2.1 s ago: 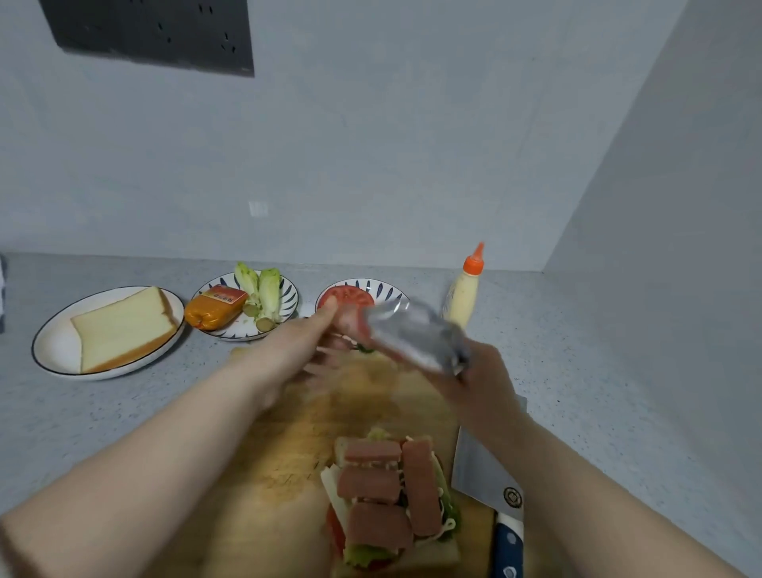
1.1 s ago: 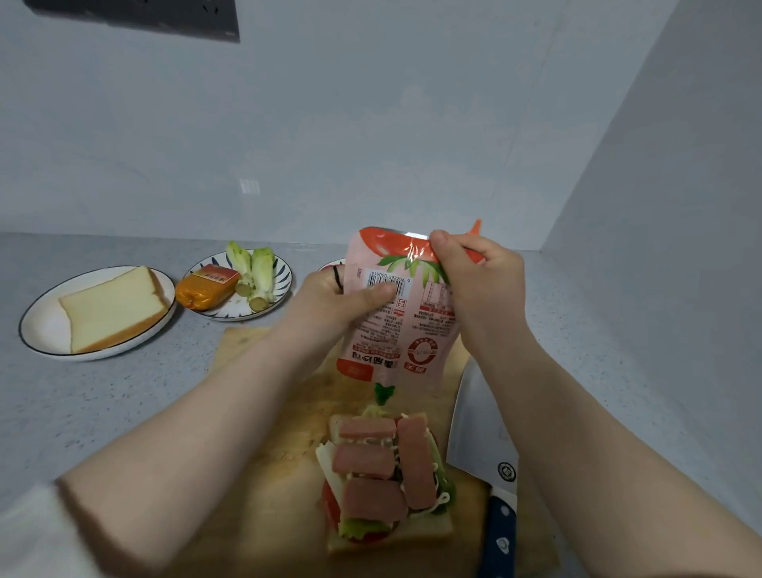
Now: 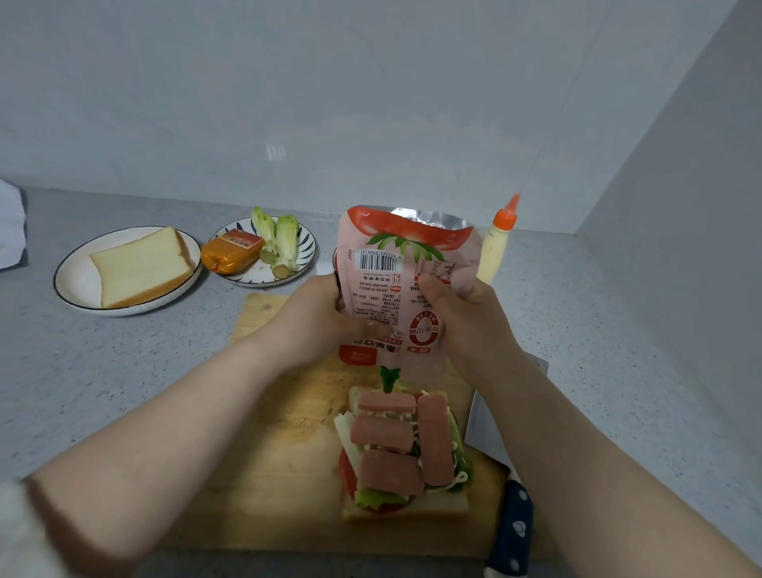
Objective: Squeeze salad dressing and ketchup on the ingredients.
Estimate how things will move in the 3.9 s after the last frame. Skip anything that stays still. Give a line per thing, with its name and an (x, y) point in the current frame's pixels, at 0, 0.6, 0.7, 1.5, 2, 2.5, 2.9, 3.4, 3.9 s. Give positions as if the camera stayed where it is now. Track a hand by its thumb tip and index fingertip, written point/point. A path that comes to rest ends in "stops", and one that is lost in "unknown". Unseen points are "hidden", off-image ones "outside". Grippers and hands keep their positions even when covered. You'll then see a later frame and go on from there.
pink ketchup pouch: (404, 290) (421, 287) (433, 289) (452, 303) (402, 312) (458, 323) (493, 336) (425, 342) (435, 355)
left hand: (391, 329)/(387, 306) (405, 324)/(407, 304) (416, 326)/(419, 306) (433, 343)/(435, 326) (386, 354)/(388, 330) (436, 366)/(438, 345) (468, 375)/(474, 355) (402, 381)/(406, 367) (411, 396)/(414, 375)
right hand: (413, 275)/(404, 276) (430, 278)/(419, 272) (443, 281)/(432, 274) (463, 294)/(450, 286) (414, 300)/(400, 307) (470, 314)/(461, 305) (503, 324)/(493, 313) (435, 332)/(425, 330) (448, 346)/(440, 336)

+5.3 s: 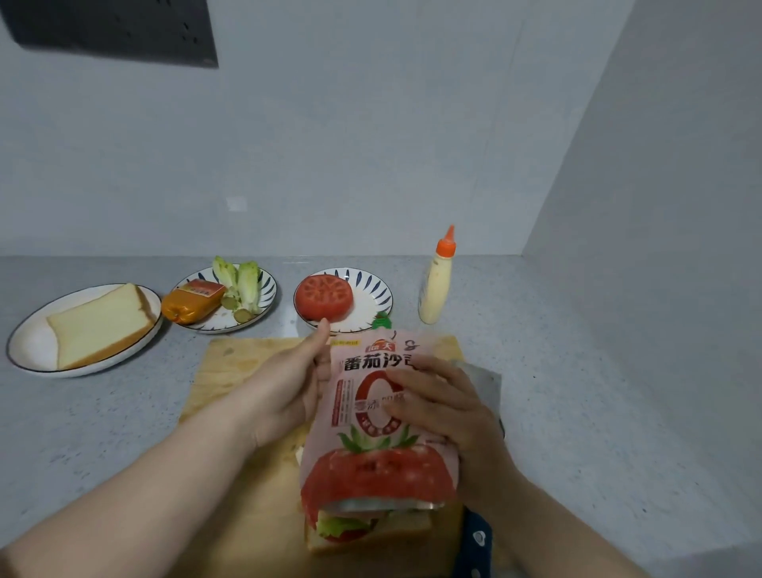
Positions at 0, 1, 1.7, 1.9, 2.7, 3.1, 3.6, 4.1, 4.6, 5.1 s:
pink ketchup pouch: (379, 420) (305, 333) (332, 348) (332, 350) (332, 356) (334, 357) (334, 358) (351, 340) (480, 315) (486, 294)
small green screw cap: hidden (412, 342) (330, 276) (328, 282) (327, 286) (328, 285) (318, 298) (353, 266) (499, 242) (505, 245)
left hand: (337, 324)/(370, 359) (295, 295)/(301, 288) (330, 316)/(332, 299) (333, 314)/(335, 300) (329, 314)/(341, 302) (331, 313)/(343, 305) (327, 314)/(341, 306) (344, 293)/(360, 291) (438, 268)/(438, 251) (373, 300)/(380, 289)
right hand: (377, 437)/(382, 391) (414, 334)/(405, 336) (328, 273)/(309, 267) (325, 276)/(307, 272) (313, 282)/(336, 285) (299, 286)/(340, 286) (300, 273)/(336, 280) (323, 263)/(346, 263) (512, 268)/(513, 293) (510, 268)/(500, 275)

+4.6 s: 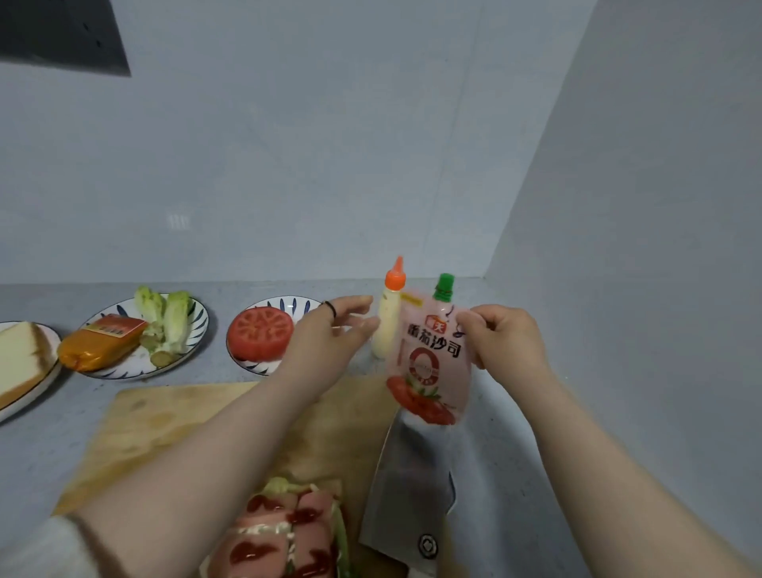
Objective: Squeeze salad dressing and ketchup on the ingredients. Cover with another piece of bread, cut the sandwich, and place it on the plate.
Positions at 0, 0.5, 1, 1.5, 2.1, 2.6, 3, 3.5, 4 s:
pink ketchup pouch: (430, 359) (443, 327) stops
small green screw cap: (445, 284) (459, 278) stops
slice of white bread: (20, 361) (20, 361) (20, 361) (20, 361) outside outside (8, 334) (237, 454) (263, 560)
left hand: (375, 314)/(375, 293) (303, 348)/(310, 336) (236, 385)/(246, 374) outside outside outside outside (180, 398)/(192, 391) (222, 468)/(223, 446)
right hand: (459, 312)/(460, 343) (464, 304)/(455, 310) (437, 318)/(444, 318) (68, 367)/(74, 363) (7, 363)/(33, 334) outside/(10, 325) (51, 308)/(36, 284) (288, 421)/(290, 415) (322, 539)/(331, 532)

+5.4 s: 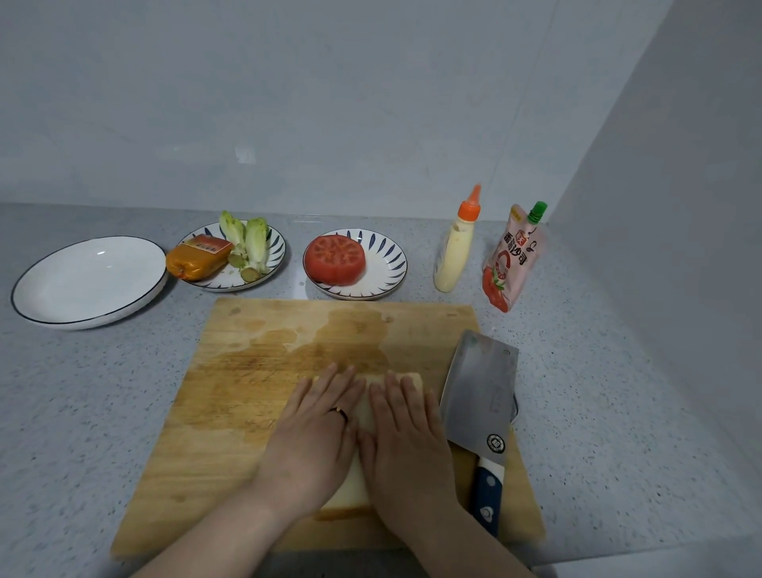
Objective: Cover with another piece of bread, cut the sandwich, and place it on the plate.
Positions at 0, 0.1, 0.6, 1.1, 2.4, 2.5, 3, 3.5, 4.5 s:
cleaver with blue handle: (481, 393) (481, 393) (481, 393) (481, 393) (481, 393) (481, 393) (478, 397) (495, 410) (371, 382)
left hand: (357, 402)/(365, 352) (357, 414)/(365, 375) (354, 419)/(363, 384) (354, 405)/(368, 362) (371, 473)/(314, 394) (372, 468)/(322, 383) (373, 471)/(334, 381) (369, 483)/(324, 383) (370, 518)/(356, 440)
right hand: (362, 423)/(368, 412) (357, 425)/(363, 429) (371, 404)/(369, 429) (405, 392)/(410, 354) (426, 468)/(463, 413) (471, 452)/(502, 460) (473, 461)/(487, 476) (507, 490)/(508, 482) (444, 427)/(462, 460)

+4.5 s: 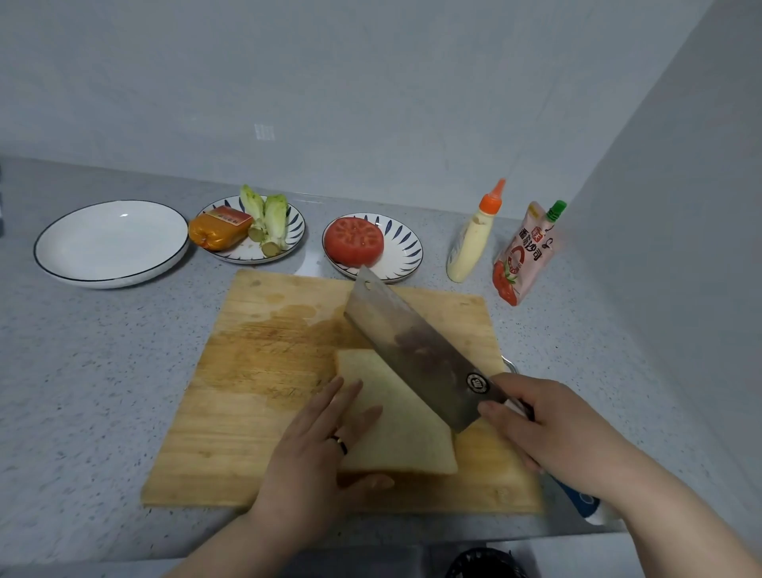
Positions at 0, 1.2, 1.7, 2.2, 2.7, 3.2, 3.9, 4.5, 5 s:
cleaver with blue handle: (413, 350) (453, 361) (471, 338) (394, 350) (386, 360) (386, 363) (375, 363) (366, 368) (377, 368)
left hand: (394, 479)/(379, 410) (381, 485)/(379, 412) (401, 451)/(379, 414) (375, 429)/(357, 401) (375, 431)/(351, 395) (376, 432)/(351, 402) stops
right hand: (471, 399)/(488, 429) (467, 412)/(495, 439) (491, 387)/(508, 420) (441, 377)/(465, 409) (431, 388)/(450, 416) (426, 382)/(451, 409) (415, 378)/(436, 401) (405, 386)/(422, 409) (424, 379)/(441, 399)

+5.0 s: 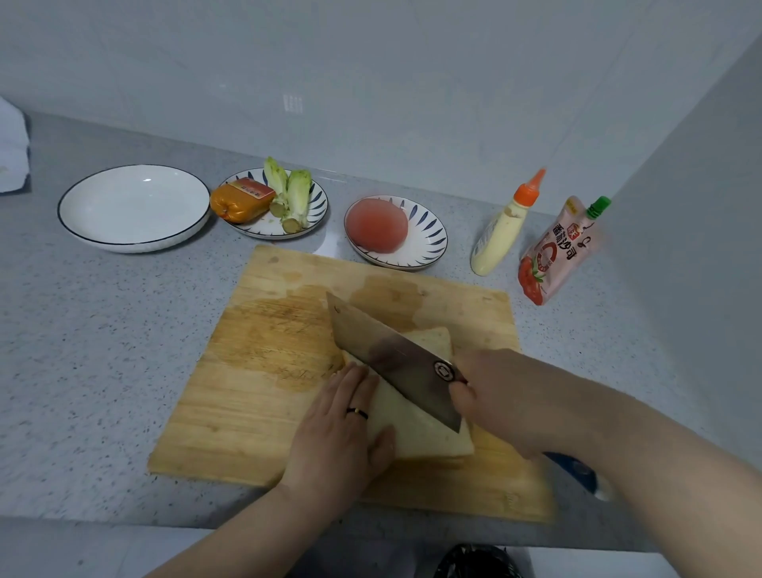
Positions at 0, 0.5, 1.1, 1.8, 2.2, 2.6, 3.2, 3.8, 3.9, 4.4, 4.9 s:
cleaver with blue handle: (394, 360) (388, 367) (433, 392) (413, 391) (433, 407) (418, 402) (432, 413) (402, 381) (420, 401) (432, 417) (537, 303)
left hand: (390, 424)/(364, 393) (389, 431)/(364, 393) (388, 433)/(363, 390) (377, 453)/(368, 389) (386, 441)/(369, 387) (378, 452)/(371, 388) (381, 447)/(371, 391) (387, 444)/(372, 388) (388, 440)/(375, 386) (385, 449)/(373, 393) (401, 430)/(387, 365)
right hand: (443, 376)/(460, 400) (433, 399)/(446, 423) (486, 412)/(518, 438) (462, 434)/(479, 454) (483, 452)/(516, 478) (467, 453)/(469, 466) (480, 464)/(508, 489) (438, 432)/(444, 446) (460, 452)/(482, 473) (473, 471)/(500, 494) (572, 379)/(562, 387)

